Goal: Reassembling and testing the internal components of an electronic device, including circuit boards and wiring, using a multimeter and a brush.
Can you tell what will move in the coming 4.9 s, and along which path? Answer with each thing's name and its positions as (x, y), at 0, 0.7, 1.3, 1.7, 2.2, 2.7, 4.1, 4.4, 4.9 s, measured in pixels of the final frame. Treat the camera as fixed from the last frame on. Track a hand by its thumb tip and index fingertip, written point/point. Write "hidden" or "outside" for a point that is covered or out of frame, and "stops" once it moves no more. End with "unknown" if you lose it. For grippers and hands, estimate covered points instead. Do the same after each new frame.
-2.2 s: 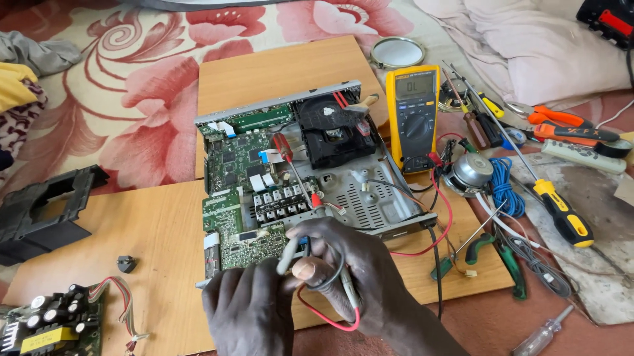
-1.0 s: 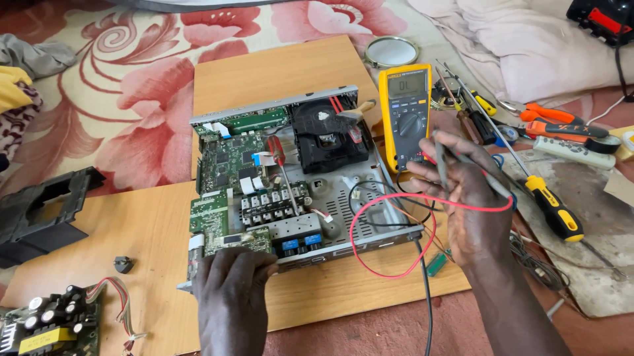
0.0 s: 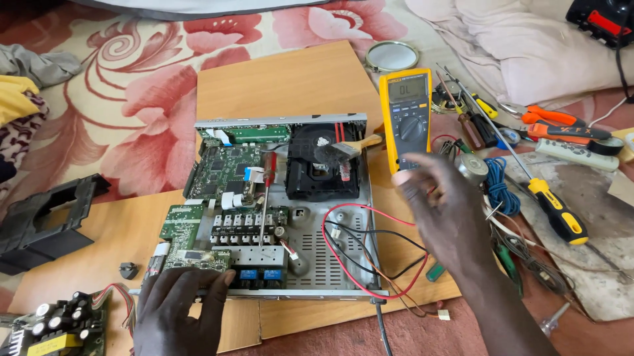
red and black multimeter test leads: (391, 247) (425, 204) (425, 218) (420, 214) stops
green and orange keypad phone: hidden hidden outside outside outside outside (216, 227) (218, 227) (212, 229)
left hand: (229, 269)/(220, 280) (212, 259)/(202, 272) (296, 270)/(286, 277) (331, 294)/(312, 288) (339, 286)/(318, 285) outside (243, 247)/(242, 219) (243, 254)/(242, 220) (240, 253)/(239, 226)
right hand: (404, 182)/(405, 163) (436, 184)/(423, 172) (435, 174)/(438, 169) (362, 199)/(359, 190) (335, 223)/(337, 217) stops

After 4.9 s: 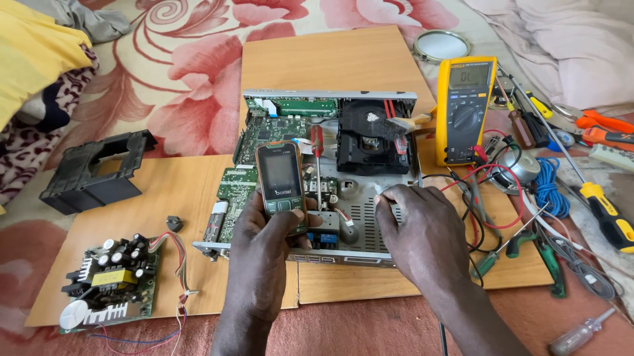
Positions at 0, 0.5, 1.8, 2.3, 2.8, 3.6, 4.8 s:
green and orange keypad phone: (282, 186) (282, 185) (126, 211) (121, 211) (128, 209) stops
left hand: (298, 215)/(296, 190) (298, 213)/(298, 185) (141, 206)/(139, 198) (128, 206)/(138, 201) (102, 219)/(140, 204) (104, 217)/(144, 201) (212, 177)/(239, 190)
right hand: (380, 200)/(387, 198) (380, 201)/(386, 199) (380, 201)/(386, 199) (380, 200)/(386, 199) (379, 201)/(386, 199) (381, 199)/(384, 195) (419, 187)/(416, 175)

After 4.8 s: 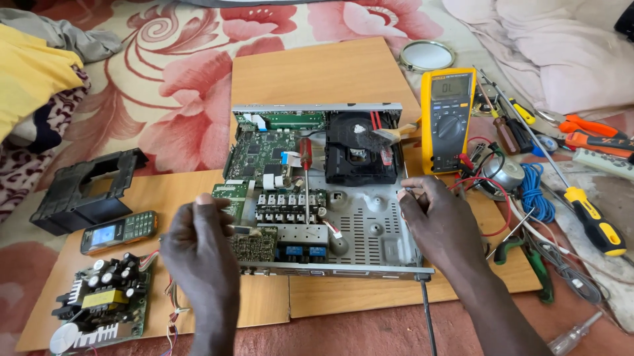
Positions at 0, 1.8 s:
right hand: (404, 198)/(402, 186) (387, 197)/(392, 203)

